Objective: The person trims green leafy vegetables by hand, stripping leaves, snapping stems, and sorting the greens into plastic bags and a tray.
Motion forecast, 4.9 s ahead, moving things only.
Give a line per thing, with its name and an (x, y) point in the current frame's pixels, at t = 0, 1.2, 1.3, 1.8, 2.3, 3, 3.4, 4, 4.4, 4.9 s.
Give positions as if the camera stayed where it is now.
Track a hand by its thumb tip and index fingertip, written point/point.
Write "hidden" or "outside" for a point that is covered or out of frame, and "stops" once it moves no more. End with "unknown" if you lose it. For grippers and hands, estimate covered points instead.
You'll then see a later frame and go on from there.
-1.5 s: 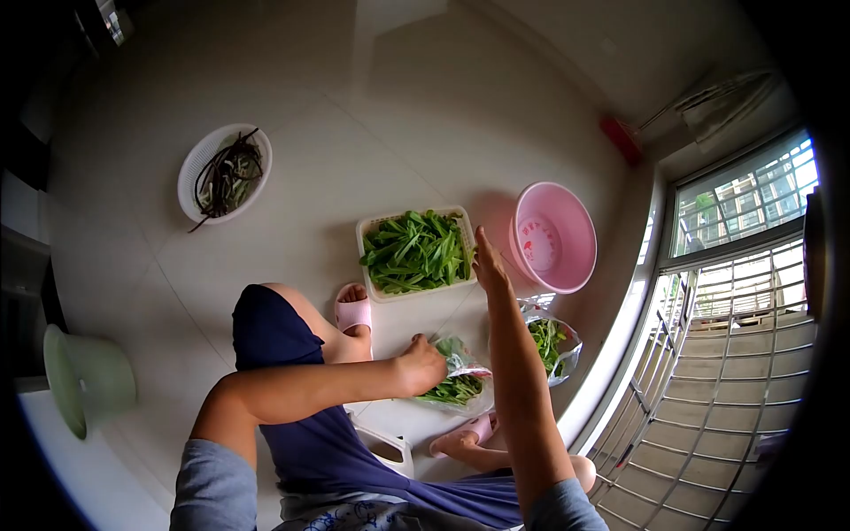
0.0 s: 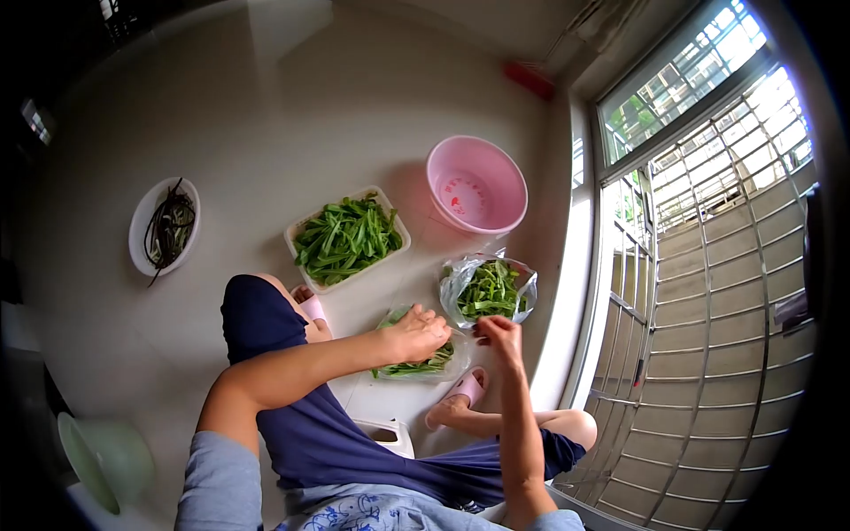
leafy green vegetable stalk: hidden hidden hidden hidden hidden (440, 370) (464, 379) (472, 403) (473, 405) (469, 397)
left hand: (434, 350)/(433, 339) (380, 324)/(380, 318) (383, 322)/(384, 317) (400, 317)/(401, 299) (394, 316)/(393, 301) (473, 372)/(480, 354) (473, 350)/(471, 345) (478, 377)/(488, 365) (472, 373)/(482, 363) (474, 366)/(477, 356)
right hand: (482, 319)/(478, 321) (400, 230)/(400, 218) (412, 250)/(411, 247) (444, 359)/(441, 349) (440, 351)/(440, 348) (490, 353)/(494, 348) (518, 347)/(510, 344) (510, 378)/(508, 360) (520, 377)/(517, 382) (528, 362)/(522, 364)

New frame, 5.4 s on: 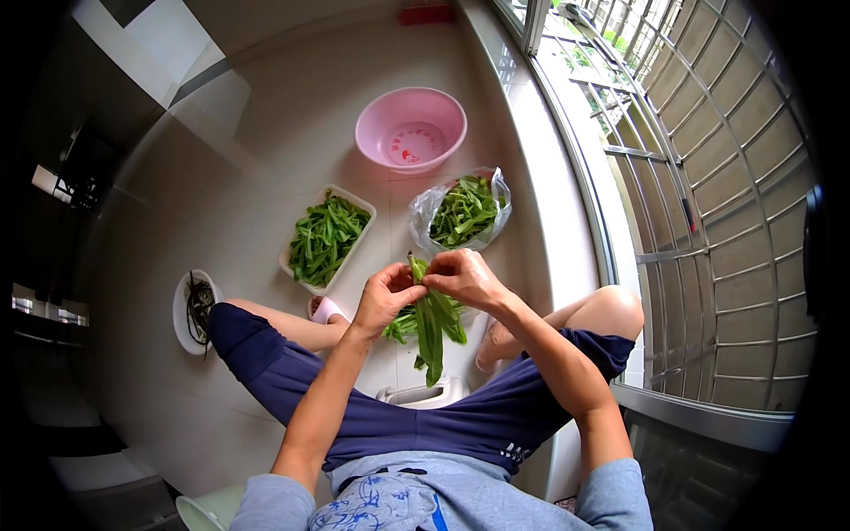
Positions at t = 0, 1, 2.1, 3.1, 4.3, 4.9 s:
leafy green vegetable stalk: (430, 319) (426, 308) (420, 285) (422, 298) (369, 280) (410, 287)
left hand: (424, 287)/(423, 275) (422, 275)/(421, 271) (429, 275)/(423, 267) (383, 270)/(387, 268) (336, 272)/(343, 273) (394, 279)/(397, 277)
right hand: (427, 279)/(434, 277) (431, 276)/(434, 281) (458, 233)/(456, 234) (430, 236)/(430, 239) (352, 254)/(355, 250) (403, 270)/(403, 277)

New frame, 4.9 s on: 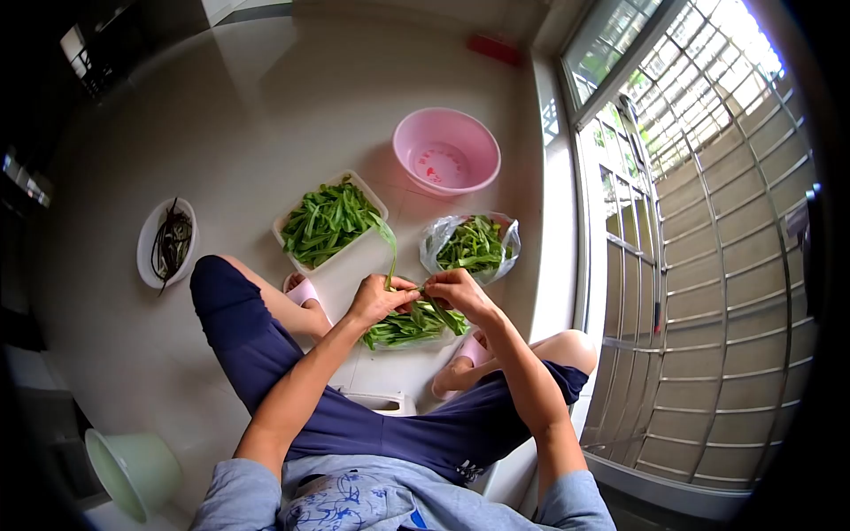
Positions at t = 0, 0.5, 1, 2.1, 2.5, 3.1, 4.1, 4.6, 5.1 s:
leafy green vegetable stalk: (428, 305) (444, 319) (398, 302) (394, 292) (408, 301) (407, 303) (374, 278) (406, 322) (412, 364)
left hand: (416, 294)/(416, 292) (433, 292)/(437, 296) (367, 272)/(370, 276) (376, 273)/(378, 275) (401, 291)/(400, 290) (381, 279)/(381, 282) (342, 258)/(347, 261) (374, 277)/(381, 281) (370, 287)/(374, 300)
right hand: (427, 288)/(424, 294) (445, 291)/(441, 294) (479, 240)/(477, 238) (396, 300)/(400, 292) (420, 303)/(419, 303) (443, 274)/(430, 270) (382, 223)/(383, 215) (399, 305)/(391, 304) (399, 330)/(396, 337)

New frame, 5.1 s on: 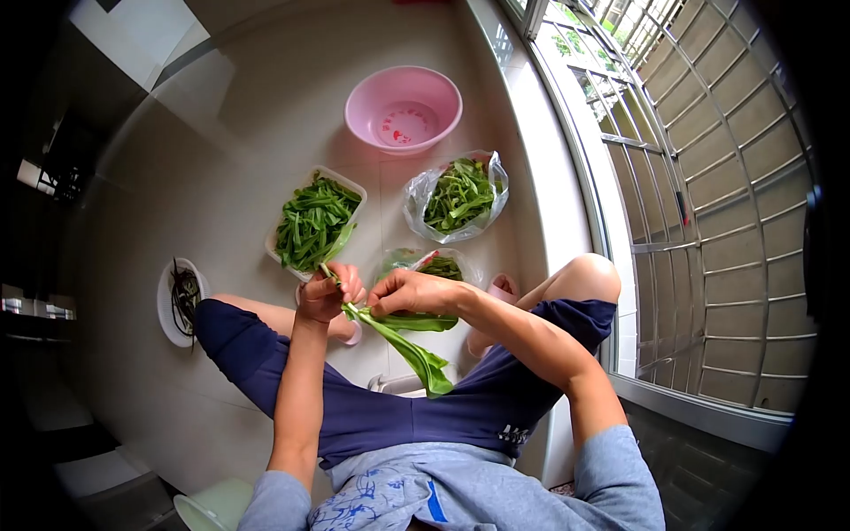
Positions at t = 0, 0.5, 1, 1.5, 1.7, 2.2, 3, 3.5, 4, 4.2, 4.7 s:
leafy green vegetable stalk: (402, 345) (419, 301) (414, 308) (420, 290) (426, 294) (429, 286) (547, 216) (546, 212) (484, 230) (456, 246) (457, 248)
left hand: (333, 281)/(343, 292) (337, 259)/(345, 261) (349, 258)/(357, 264) (384, 259)/(389, 251) (389, 254)/(396, 251) (384, 252)/(392, 245) (440, 221)/(448, 215) (424, 200)/(428, 201) (461, 203)/(463, 204) (440, 224)/(443, 222) (414, 243)/(418, 235)
right hand: (377, 314)/(379, 322) (383, 277)/(381, 288) (392, 306)/(393, 291) (404, 279)/(406, 272) (409, 272)/(409, 275) (411, 249)/(409, 261) (549, 164)/(542, 165) (548, 170)/(537, 170) (475, 197)/(477, 202) (454, 216)/(453, 219) (448, 224)/(432, 218)

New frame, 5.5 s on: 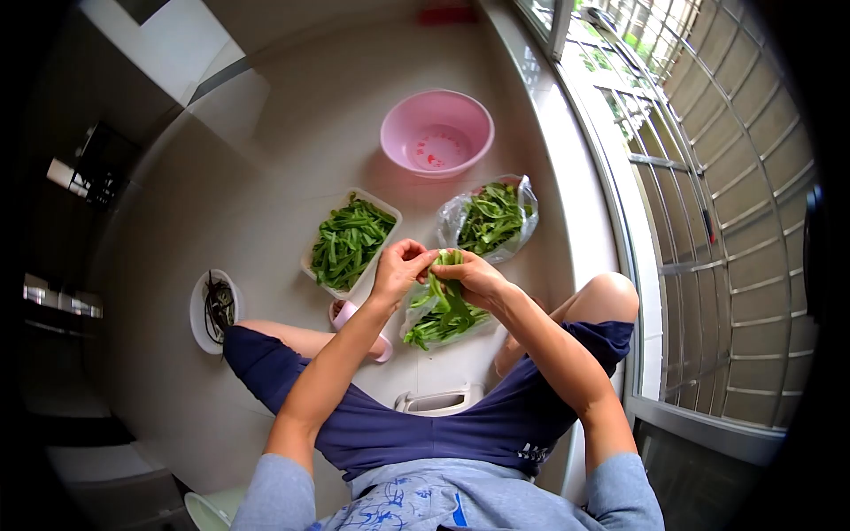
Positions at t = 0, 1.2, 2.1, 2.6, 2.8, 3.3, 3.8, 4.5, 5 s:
leafy green vegetable stalk: (449, 287) (339, 244) (337, 241) hidden hidden hidden hidden hidden hidden
left hand: (435, 251)/(428, 256) (275, 256)/(277, 237) (226, 239)/(226, 239) (229, 227)/(230, 224) (250, 214)/(253, 211) (392, 194)/(395, 187) (360, 198)/(357, 187) (367, 212)/(365, 203) (368, 212)/(366, 206)
right hand: (435, 265)/(432, 264) (330, 216)/(326, 218) (329, 217)/(327, 213) (342, 225)/(342, 222) (315, 207)/(316, 208) (417, 193)/(415, 197) (496, 193)/(495, 187) (490, 201)/(502, 194) (485, 191)/(487, 218)

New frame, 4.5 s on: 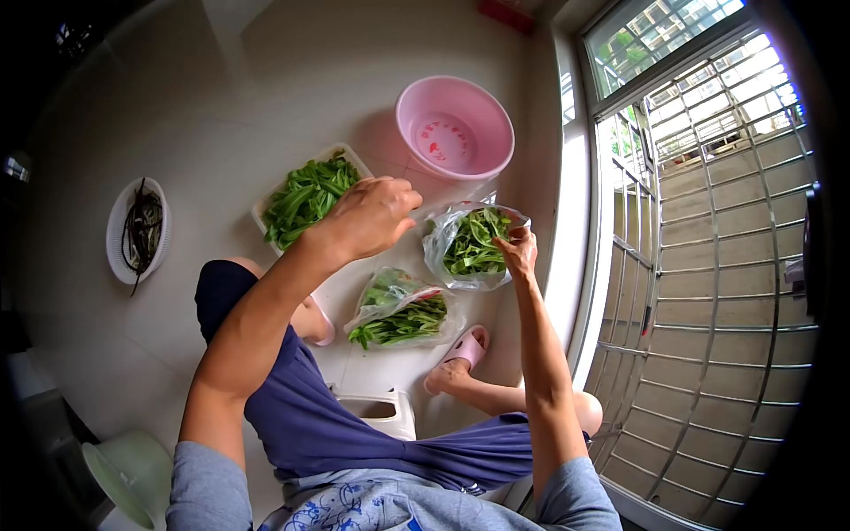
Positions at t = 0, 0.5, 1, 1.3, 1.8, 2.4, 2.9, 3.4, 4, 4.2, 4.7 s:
left hand: (409, 222)/(409, 208) (409, 222)/(407, 211) (407, 225)/(410, 209) (399, 230)/(401, 213) (391, 232)/(391, 217) (391, 246)/(387, 233) (388, 248)/(385, 234) (399, 315)/(405, 312) (408, 312)/(414, 299) (421, 333)/(425, 320) (421, 326)/(416, 316)
right hand: (499, 237)/(511, 234) (501, 227)/(489, 252) (485, 253)/(488, 240) (414, 321)/(414, 322) (411, 280)/(397, 260) (423, 300)/(417, 290) (419, 308)/(414, 298) (431, 336)/(423, 324) (431, 335)/(430, 322) (428, 335)/(431, 322) (433, 335)/(434, 328)

